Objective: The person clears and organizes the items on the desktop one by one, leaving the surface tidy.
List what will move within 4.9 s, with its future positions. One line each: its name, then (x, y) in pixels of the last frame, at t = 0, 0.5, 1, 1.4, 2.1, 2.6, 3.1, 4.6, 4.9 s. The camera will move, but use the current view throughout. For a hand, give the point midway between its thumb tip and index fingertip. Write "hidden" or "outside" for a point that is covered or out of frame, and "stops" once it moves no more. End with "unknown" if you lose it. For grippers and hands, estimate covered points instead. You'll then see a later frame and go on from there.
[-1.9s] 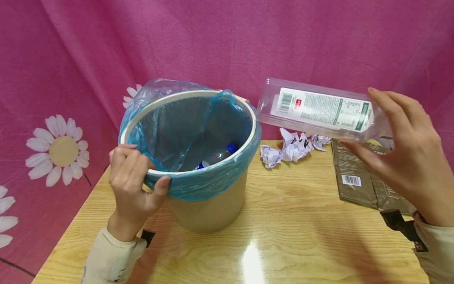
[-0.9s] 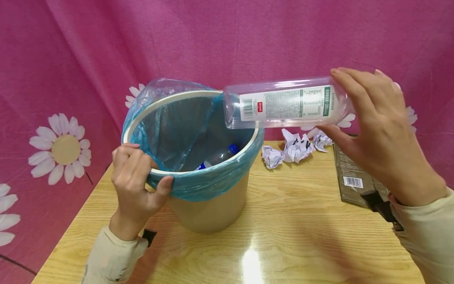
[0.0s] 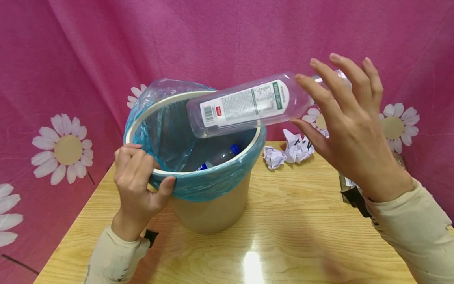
clear plastic bottle with white label: (257, 103) (206, 149) stops
cassava chips bag: (350, 188) (350, 188) (350, 188) (350, 188) (350, 188) (350, 188) (381, 171) (383, 173) (388, 175)
right hand: (297, 104) (306, 108) (318, 121) (329, 129) (335, 143) (337, 150) (340, 165) (352, 183) (356, 181)

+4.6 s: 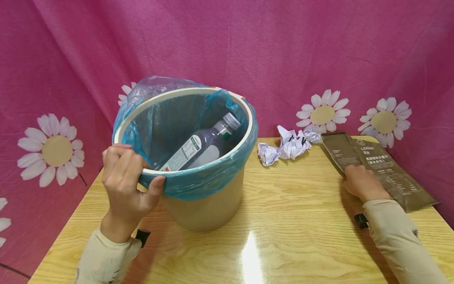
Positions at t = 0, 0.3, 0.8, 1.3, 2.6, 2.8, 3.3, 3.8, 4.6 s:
cassava chips bag: (375, 169) (379, 171) (377, 166) (359, 148) (358, 128) (360, 129) (354, 120) (353, 112) (341, 104)
right hand: (346, 179) (349, 177) (353, 170) (351, 161) (362, 139) (366, 135) (367, 130) (372, 122) (379, 120)

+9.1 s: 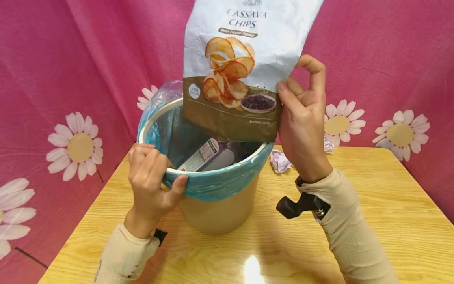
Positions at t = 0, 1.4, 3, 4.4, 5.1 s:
crumpled white paper ball: (279, 162) (279, 162) (281, 160) (290, 166) (293, 163)

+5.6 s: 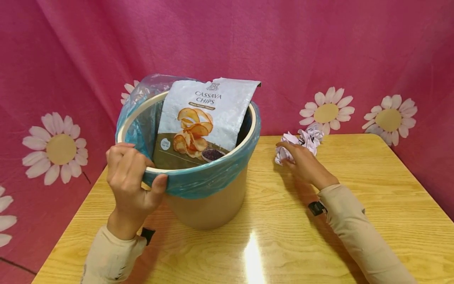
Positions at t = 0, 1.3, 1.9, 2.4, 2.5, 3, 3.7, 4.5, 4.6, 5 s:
crumpled white paper ball: (284, 153) (289, 145) (292, 142) (296, 137) (296, 136) (301, 129) (304, 125) (300, 118) (298, 117) (282, 110)
right hand: (280, 152) (284, 146) (286, 141) (289, 137) (290, 136) (294, 130) (298, 126) (297, 125) (296, 125) (282, 120)

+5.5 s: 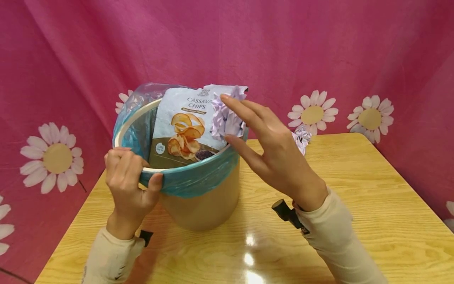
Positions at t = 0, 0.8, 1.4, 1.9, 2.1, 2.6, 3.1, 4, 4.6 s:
crumpled white paper ball: (229, 114) (177, 165) stops
crumpled white paper with black markings: (298, 144) (298, 144) (298, 144) (298, 144) (298, 144) (298, 144) (288, 144) stops
right hand: (230, 123) (242, 136) (261, 137) (274, 135) (281, 134) (290, 134) (288, 144) (292, 155) (293, 146)

